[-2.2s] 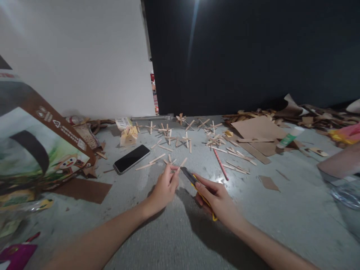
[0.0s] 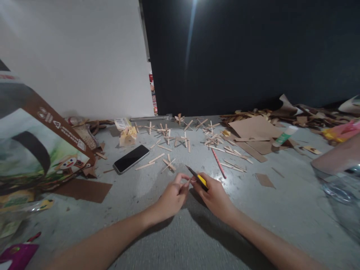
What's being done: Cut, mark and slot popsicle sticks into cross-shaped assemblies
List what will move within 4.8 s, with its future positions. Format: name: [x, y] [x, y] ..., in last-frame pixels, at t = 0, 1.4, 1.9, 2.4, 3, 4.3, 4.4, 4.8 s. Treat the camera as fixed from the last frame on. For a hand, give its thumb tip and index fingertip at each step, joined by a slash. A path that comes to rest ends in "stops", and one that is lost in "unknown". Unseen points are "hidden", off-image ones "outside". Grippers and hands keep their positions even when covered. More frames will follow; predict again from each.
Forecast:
yellow utility knife: [201, 181] [199, 183] [200, 184] [200, 184] [202, 187] [205, 172] [207, 173] [218, 177]
notched popsicle stick: [188, 181] [181, 168] [181, 169] [181, 168] [181, 168] [175, 161] [176, 161] [178, 164]
left hand: [192, 182]/[190, 183] [177, 177]/[183, 170] [177, 179]/[184, 174] [176, 179]/[183, 172] [177, 178]/[184, 172] [175, 164]/[175, 167] [175, 165]/[173, 169] [179, 170]/[174, 176]
right hand: [191, 181]/[190, 184] [200, 186]/[193, 174] [197, 183]/[189, 181] [194, 181]/[188, 186] [194, 180]/[189, 179] [204, 176]/[199, 166] [205, 173]/[201, 165] [172, 166]/[174, 174]

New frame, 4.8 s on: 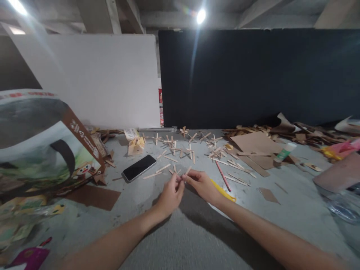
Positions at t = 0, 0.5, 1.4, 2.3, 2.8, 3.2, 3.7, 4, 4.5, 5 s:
notched popsicle stick: [186, 174] [195, 163] [189, 166] [191, 170] [191, 171] [191, 172] [190, 169] [190, 169] [190, 169] [186, 173]
popsicle stick cross assembly: [175, 171] [177, 174] [179, 172] [181, 173] [181, 174] [182, 175] [183, 175] [183, 175] [183, 176] [182, 179]
left hand: [187, 180]/[182, 185] [174, 176]/[174, 177] [172, 176]/[176, 178] [175, 175]/[178, 178] [175, 175]/[177, 179] [177, 177]/[179, 180] [179, 177]/[182, 180] [178, 176]/[181, 179] [178, 177]/[179, 181] [181, 184]/[182, 166]
right hand: [181, 175]/[182, 183] [193, 164]/[193, 175] [192, 166]/[191, 174] [193, 167]/[196, 176] [192, 168]/[192, 177] [191, 169]/[191, 179] [192, 167]/[193, 178] [192, 167]/[194, 178] [191, 167]/[191, 179] [189, 169]/[188, 180]

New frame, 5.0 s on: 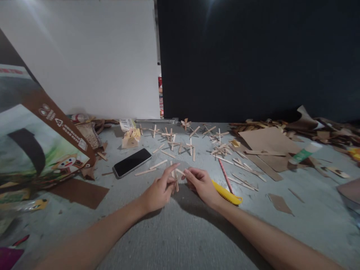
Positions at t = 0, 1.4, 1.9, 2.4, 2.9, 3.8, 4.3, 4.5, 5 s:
notched popsicle stick: [182, 173] [180, 172] [179, 171] [178, 173] [176, 174] [175, 177] [178, 173] stops
left hand: [175, 184]/[178, 165] [175, 182]/[176, 170] [175, 181]/[175, 170] [175, 181]/[173, 170] [174, 180]/[171, 172] [173, 178]/[167, 174] [173, 179]/[175, 168] [173, 180]/[177, 174] [170, 180]/[174, 171]
right hand: [185, 170]/[183, 180] [186, 175]/[183, 176] [185, 176]/[182, 179] [183, 178]/[181, 181] [182, 179]/[180, 183] [180, 182]/[177, 186] [182, 176]/[182, 182] stops

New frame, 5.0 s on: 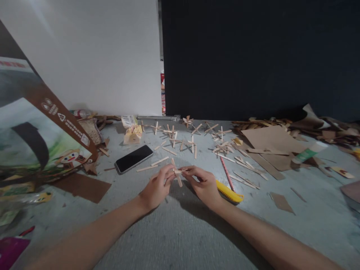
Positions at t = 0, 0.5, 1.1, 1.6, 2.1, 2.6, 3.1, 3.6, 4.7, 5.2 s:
notched popsicle stick: [179, 172] [179, 174] [177, 176] [176, 180] [177, 184] [177, 183] [177, 184] [178, 182] [189, 171] [185, 172]
popsicle stick cross assembly: [178, 175] [177, 175] [177, 176] [176, 180] [177, 179] [178, 179] [177, 179] [178, 178] [185, 172] [183, 170]
left hand: [172, 177]/[175, 168] [171, 178]/[174, 168] [174, 178]/[177, 157] [177, 184]/[180, 162] [175, 180]/[182, 166] [176, 182]/[182, 165] [174, 183]/[183, 167] [172, 186]/[181, 165] [183, 171]/[185, 179] [186, 174]/[186, 179]
right hand: [184, 174]/[183, 179] [183, 175]/[183, 179] [182, 176]/[179, 177] [178, 185]/[180, 182] [181, 185]/[181, 188] [181, 184]/[182, 186] [182, 182]/[185, 189] [183, 180]/[187, 187] [189, 172]/[189, 172] [186, 173]/[185, 172]

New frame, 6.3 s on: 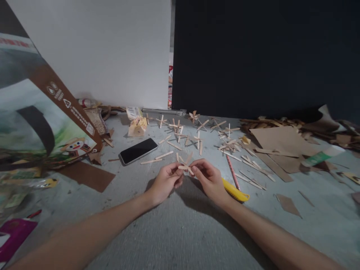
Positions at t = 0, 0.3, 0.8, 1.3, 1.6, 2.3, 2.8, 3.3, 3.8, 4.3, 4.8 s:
left hand: [188, 167]/[185, 172] [185, 166]/[184, 157] [184, 164]/[187, 169] [184, 166]/[186, 169] [184, 166]/[185, 171] stops
right hand: [192, 167]/[190, 169] [189, 167]/[189, 169] [188, 171]/[187, 166] [188, 173]/[186, 162] [187, 173]/[185, 164] [186, 173]/[185, 167] stops

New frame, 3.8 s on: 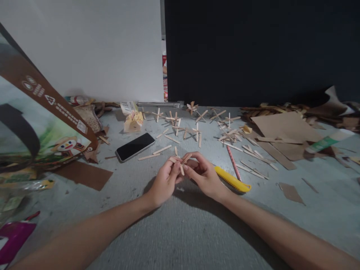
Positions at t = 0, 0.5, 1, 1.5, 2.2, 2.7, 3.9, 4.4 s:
notched popsicle stick: [177, 162] [176, 163] [178, 163] [180, 163] [179, 164] [184, 161] [180, 163] [180, 168]
left hand: [182, 161]/[183, 167] [181, 161]/[183, 167] [182, 161]/[182, 168] [184, 161]/[181, 170] [180, 161]/[182, 166] [184, 161]/[183, 160] [180, 164]/[182, 164] [181, 167]/[184, 169]
right hand: [184, 167]/[184, 163] [183, 168]/[182, 163] [183, 167]/[183, 162] [183, 167]/[184, 164] [182, 167]/[181, 162] [189, 160]/[187, 157] [184, 168]/[178, 167] [187, 173]/[179, 170]

